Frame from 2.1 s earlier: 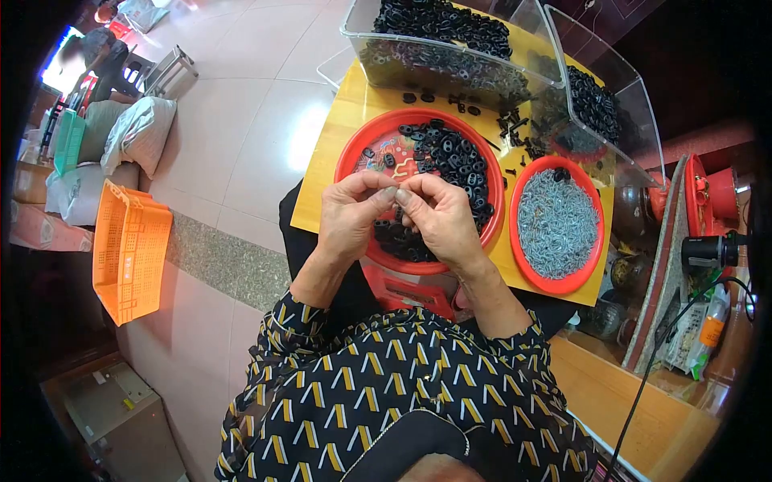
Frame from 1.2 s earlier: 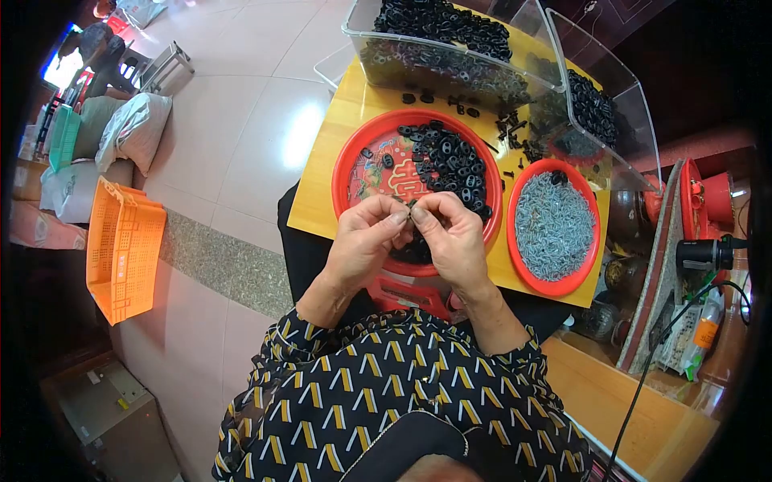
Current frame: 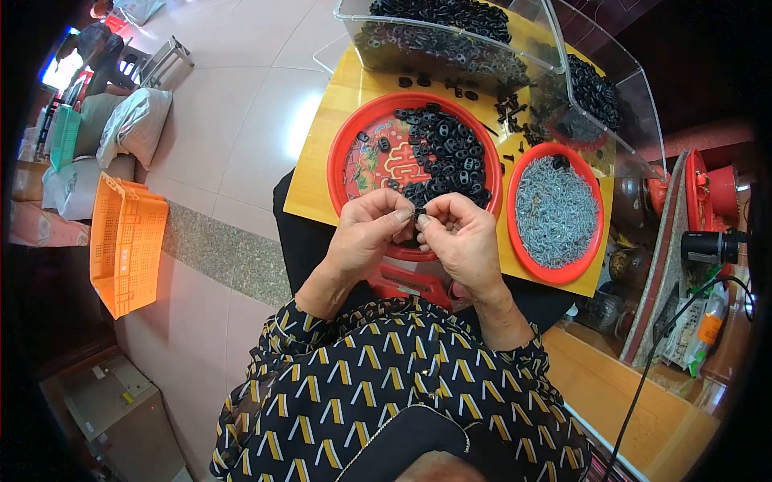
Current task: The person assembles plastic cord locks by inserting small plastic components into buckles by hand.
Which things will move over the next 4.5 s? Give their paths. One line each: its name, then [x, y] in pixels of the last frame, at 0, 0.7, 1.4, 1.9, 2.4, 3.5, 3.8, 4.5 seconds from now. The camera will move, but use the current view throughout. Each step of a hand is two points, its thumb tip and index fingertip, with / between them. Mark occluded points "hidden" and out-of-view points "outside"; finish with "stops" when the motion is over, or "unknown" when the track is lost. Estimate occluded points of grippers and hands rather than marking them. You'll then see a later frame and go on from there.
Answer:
small black plastic plunger: [419, 213] [446, 200] [475, 187] [466, 199] [444, 206] [412, 217] [412, 217] hidden
black oval cord lock buckle: hidden hidden hidden hidden [423, 207] [397, 212] [399, 214] [404, 218]
left hand: [406, 211]/[409, 210] [415, 214]/[413, 220] [363, 185]/[364, 177] [403, 194]/[397, 190] [418, 212]/[423, 195] [395, 220]/[399, 198] [397, 225]/[401, 202] [402, 228]/[406, 205]

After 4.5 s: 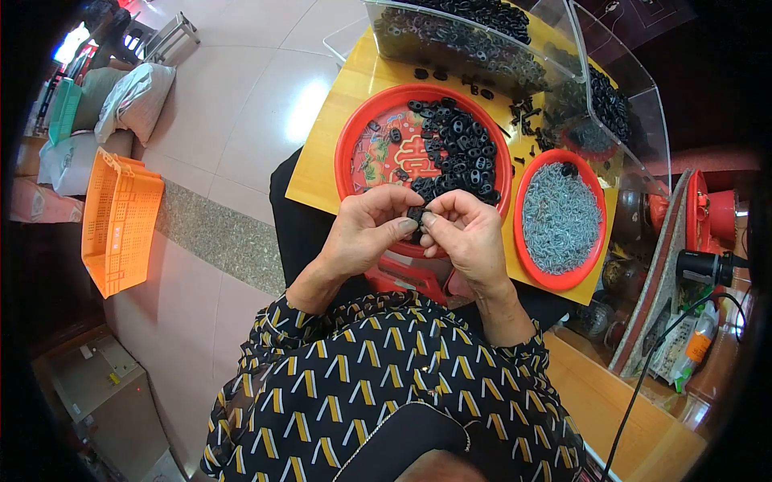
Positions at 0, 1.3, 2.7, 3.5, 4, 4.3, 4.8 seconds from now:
left hand: [413, 224]/[419, 201] [412, 226]/[418, 201] [410, 233]/[418, 207] [386, 216]/[386, 188] [387, 183]/[388, 177] [384, 183]/[393, 166] [383, 176]/[389, 170]
right hand: [426, 216]/[426, 214] [427, 218]/[422, 213] [457, 196]/[441, 217] [571, 147]/[558, 150] [416, 174]/[414, 170] [411, 175]/[409, 168] [422, 181]/[425, 175]

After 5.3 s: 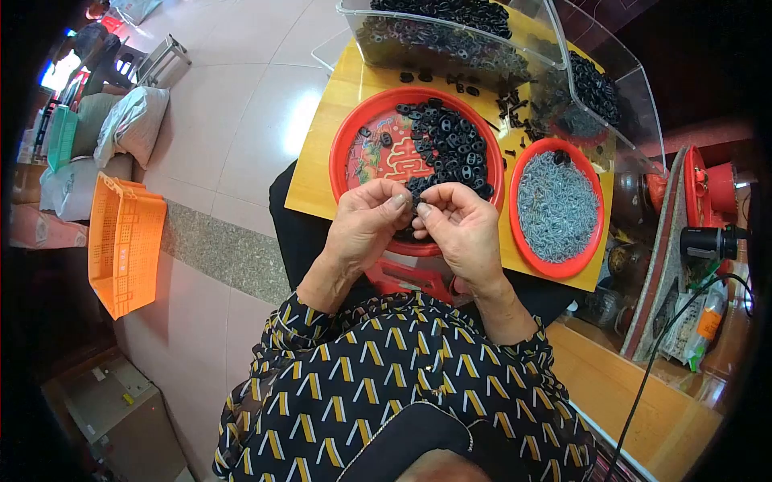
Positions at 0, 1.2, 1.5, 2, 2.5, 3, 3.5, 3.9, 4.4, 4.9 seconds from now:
small black plastic plunger: [417, 202] [425, 201] [456, 193] [464, 192] [439, 204] [423, 213] hidden hidden hidden hidden
black oval cord lock buckle: hidden hidden hidden hidden [406, 192] [405, 211] [415, 216] [414, 218] [418, 223] [413, 217]
left hand: [400, 196]/[406, 194] [417, 203]/[421, 201] [433, 159]/[430, 149] [439, 131]/[451, 122] [404, 195]/[407, 175] [403, 222]/[409, 198] [415, 231]/[421, 204] [411, 229]/[416, 204] [413, 231]/[424, 212] [409, 227]/[416, 202]
right hand: [423, 206]/[421, 199] [426, 203]/[426, 202] [460, 196]/[459, 189] [471, 197]/[468, 189] [443, 206]/[441, 202] [426, 217]/[428, 214] [425, 220]/[427, 217] [426, 219]/[425, 212] [427, 222]/[427, 219] [433, 215]/[426, 213]

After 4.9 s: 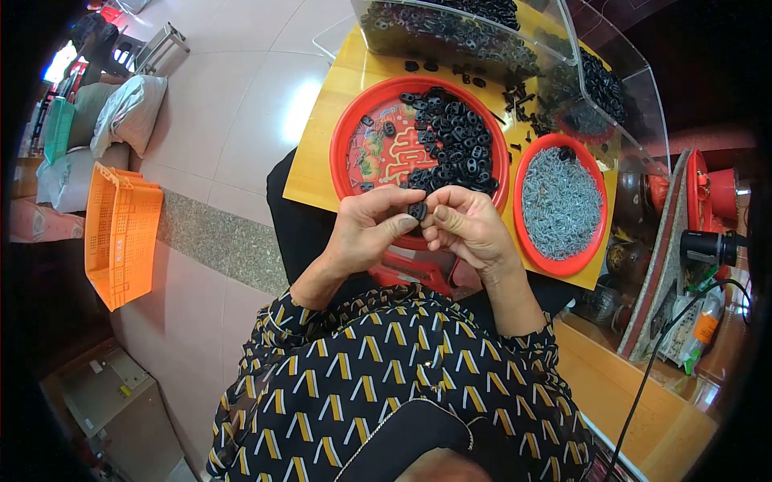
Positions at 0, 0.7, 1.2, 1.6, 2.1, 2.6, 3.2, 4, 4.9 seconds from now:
small black plastic plunger: hidden hidden hidden hidden hidden hidden [424, 189] [416, 196] [440, 182]
left hand: [413, 221]/[421, 195] [414, 229]/[415, 200] [360, 188]/[361, 170] [354, 178]/[356, 165] [386, 166]/[384, 155] [389, 161]/[388, 148] [396, 183]/[400, 183] [404, 193]/[408, 194] [428, 180]/[432, 182]
right hand: [438, 210]/[431, 207] [446, 201]/[441, 207] [457, 157]/[457, 157] [428, 144]/[422, 140] [423, 171]/[412, 165] [437, 167]/[435, 160] [423, 194]/[425, 190] [417, 201]/[421, 200] [439, 185]/[441, 186]

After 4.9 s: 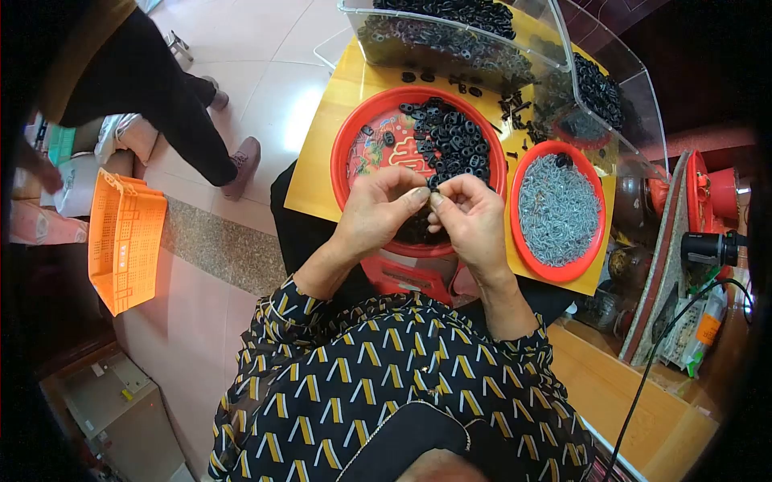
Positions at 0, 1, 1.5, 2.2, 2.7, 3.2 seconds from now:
small black plastic plunger: [434, 192] [441, 201] [413, 208] [422, 208] [420, 207] hidden
black oval cord lock buckle: hidden [412, 163] [402, 201] [408, 203] stops
left hand: [422, 190]/[427, 192] [409, 161]/[413, 151] [402, 211]/[404, 187] [401, 211]/[407, 189] [404, 214]/[410, 192] [407, 215]/[413, 191]
right hand: [433, 195]/[436, 196] [448, 205]/[446, 198] [426, 210]/[420, 202] stops

